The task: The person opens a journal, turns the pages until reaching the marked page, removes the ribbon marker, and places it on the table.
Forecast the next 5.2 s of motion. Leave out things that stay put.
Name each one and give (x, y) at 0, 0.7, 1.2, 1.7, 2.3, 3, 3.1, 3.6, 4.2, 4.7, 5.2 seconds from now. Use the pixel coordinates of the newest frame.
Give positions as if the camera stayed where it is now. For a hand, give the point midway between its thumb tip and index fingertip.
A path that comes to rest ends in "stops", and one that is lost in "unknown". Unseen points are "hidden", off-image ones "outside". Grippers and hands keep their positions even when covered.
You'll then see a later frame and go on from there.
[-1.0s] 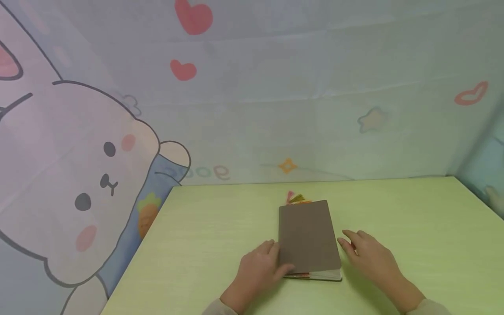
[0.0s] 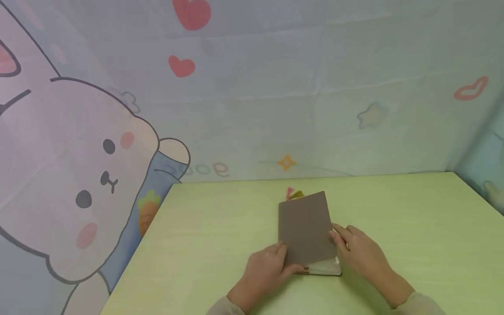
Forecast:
brown hardcover journal: (308, 234) (306, 235) (301, 233) (291, 233) (285, 234) stops
left hand: (289, 251) (280, 237) (263, 232) (254, 231) (254, 238) (254, 244) (255, 244) (255, 248) (256, 249) (255, 247) (258, 246)
right hand: (325, 225) (324, 244) (326, 247) (325, 246) (325, 245) (322, 245) (322, 246) (319, 249) (320, 249) (320, 246) (321, 240)

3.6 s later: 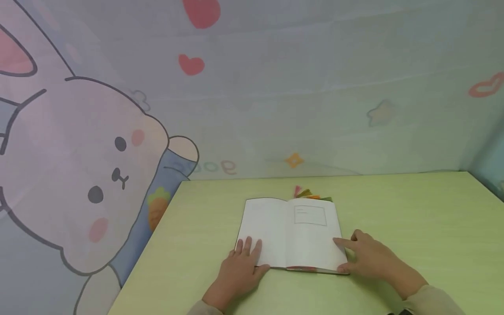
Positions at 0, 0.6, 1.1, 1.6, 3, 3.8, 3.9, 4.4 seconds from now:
left hand: (261, 247) (262, 248) (262, 246) (264, 244) (286, 246) (281, 228) (276, 223) (262, 221)
right hand: (327, 250) (328, 249) (328, 246) (328, 240) (323, 236) (322, 225) (322, 227) (323, 231)

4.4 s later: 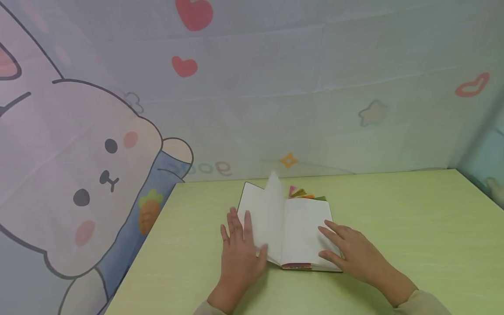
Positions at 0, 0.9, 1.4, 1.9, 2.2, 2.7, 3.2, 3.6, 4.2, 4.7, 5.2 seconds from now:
left hand: (254, 225) (256, 234) (253, 240) (253, 243) (253, 244) (256, 246) (256, 247) (255, 249) (260, 250) (259, 246) (258, 235)
right hand: (314, 236) (314, 248) (316, 255) (316, 256) (316, 256) (315, 255) (312, 251) (304, 249) (292, 244) stops

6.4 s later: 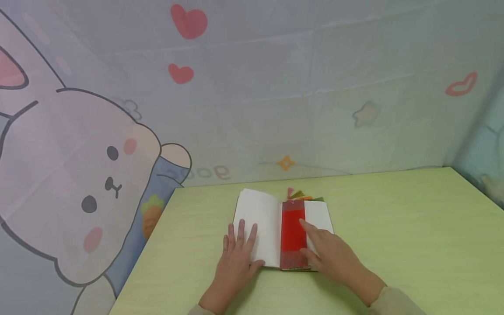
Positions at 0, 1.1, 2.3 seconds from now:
right hand: (297, 232) (298, 218) (298, 221)

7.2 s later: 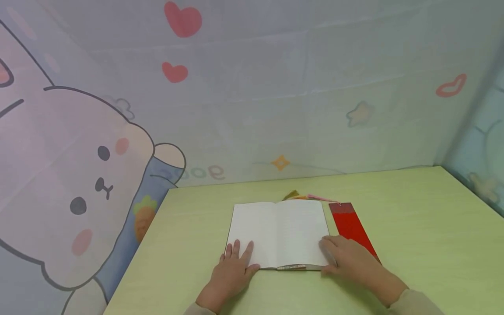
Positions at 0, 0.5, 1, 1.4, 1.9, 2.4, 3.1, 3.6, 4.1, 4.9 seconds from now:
right hand: (315, 253) (319, 259) (316, 252) (312, 251) (313, 251) (307, 250) (296, 234) (290, 229) (291, 229) (299, 228)

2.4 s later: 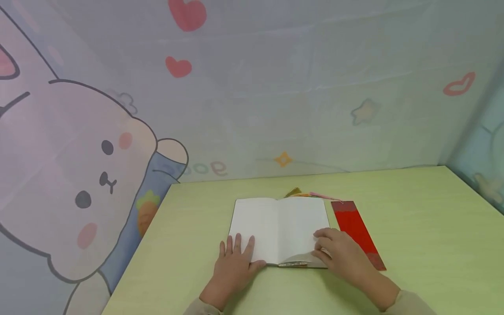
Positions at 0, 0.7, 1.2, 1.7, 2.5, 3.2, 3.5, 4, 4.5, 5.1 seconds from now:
left hand: (256, 243) (259, 240) (270, 240) (280, 234) (263, 232) (264, 231) (268, 236) (266, 239) unknown
right hand: (309, 248) (297, 232) (291, 227) (292, 227) (301, 226) (306, 238) (309, 241) (314, 250) stops

